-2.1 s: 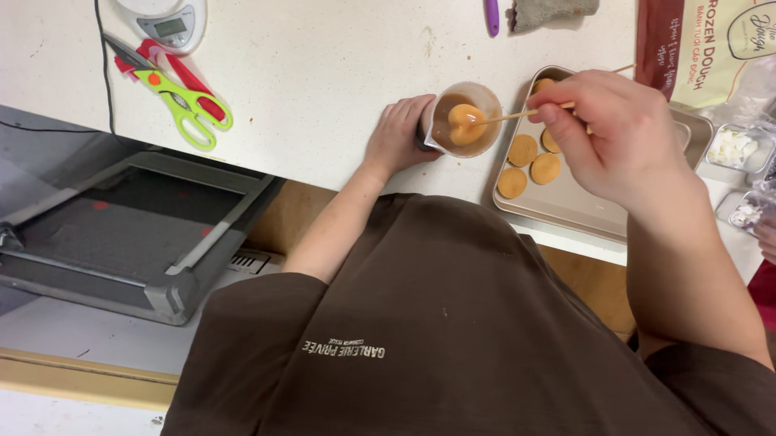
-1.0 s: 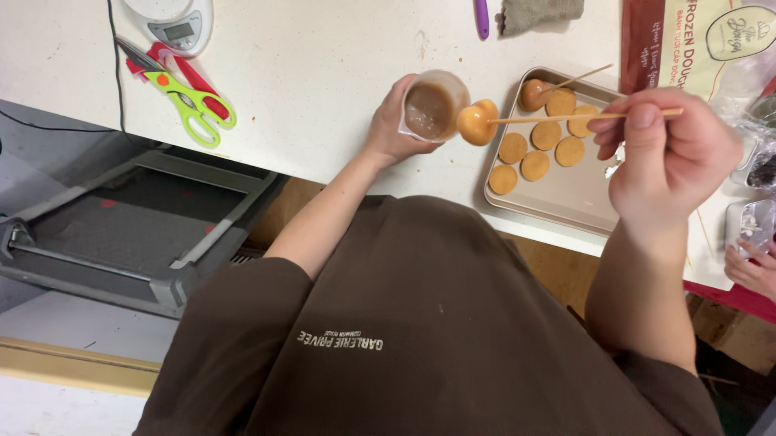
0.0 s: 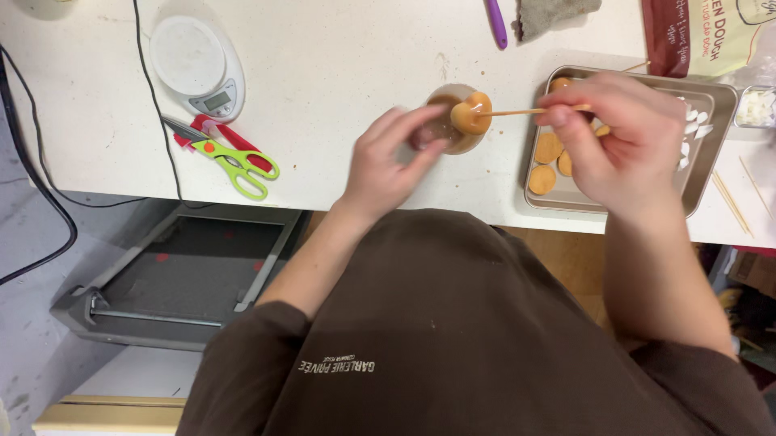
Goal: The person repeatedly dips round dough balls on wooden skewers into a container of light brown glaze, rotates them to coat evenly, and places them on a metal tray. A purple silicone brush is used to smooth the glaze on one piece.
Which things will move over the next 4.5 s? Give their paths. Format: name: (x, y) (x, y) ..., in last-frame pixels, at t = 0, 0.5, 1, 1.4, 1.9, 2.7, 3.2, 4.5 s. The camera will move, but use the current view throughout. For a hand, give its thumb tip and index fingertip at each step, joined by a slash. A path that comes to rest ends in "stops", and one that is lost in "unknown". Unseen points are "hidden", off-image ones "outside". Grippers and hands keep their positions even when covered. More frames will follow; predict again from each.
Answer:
glazed dough ball on wooden skewer: (472, 114) (488, 89) (479, 91) (486, 79) (479, 96) (478, 101) stops
purple silicone spatula: (496, 23) (496, 23) outside (620, 94) (475, 135) hidden hidden (506, 139)
left hand: (441, 148)/(439, 116) (490, 113)/(497, 104) (465, 112)/(478, 99) (472, 93)/(482, 78) (481, 104)/(483, 88) (476, 108)/(477, 93) stops
right hand: (556, 96)/(547, 101) (577, 3)/outside (497, 5)/(505, 6) (670, 114)/(667, 105) (490, 131)/(506, 140) (489, 126)/(507, 134) (490, 132)/(501, 140) (532, 160)/(525, 144)

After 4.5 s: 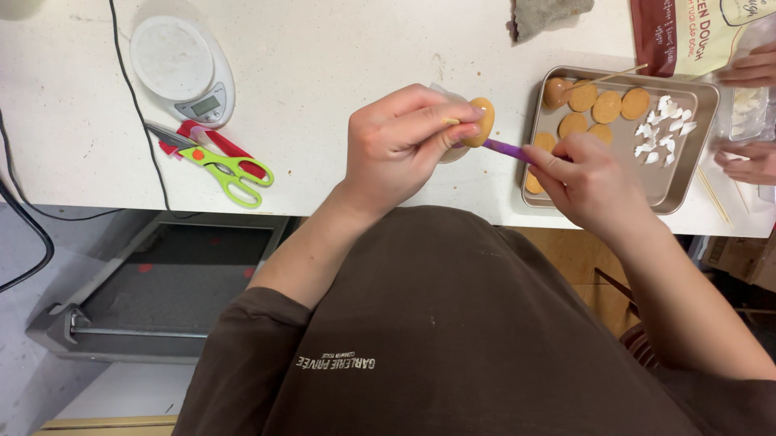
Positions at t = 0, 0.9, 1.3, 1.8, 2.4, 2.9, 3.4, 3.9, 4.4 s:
glazed dough ball on wooden skewer: (479, 121) (466, 115) (470, 114) (470, 113) (472, 113) (476, 112) (472, 108) (467, 111) (465, 105)
purple silicone spatula: (506, 149) (556, 154) (502, 145) (521, 154) (516, 154) (496, 150) (553, 156) (498, 150) (572, 137)
left hand: (475, 125)/(476, 112) (463, 119)/(463, 105) (465, 122)/(464, 105) (464, 120)/(463, 103) (466, 119)/(465, 102) (468, 120)/(468, 102) (463, 113)/(461, 99) (457, 116)/(456, 102) (451, 109)/(451, 97)
right hand: (532, 170)/(525, 154) (612, 185)/(609, 164) (541, 152)/(532, 162) (574, 170)/(565, 176) (552, 179)/(547, 162) (516, 175)/(513, 159) (594, 193)/(586, 183) (538, 160)/(532, 179) (615, 171)/(597, 179)

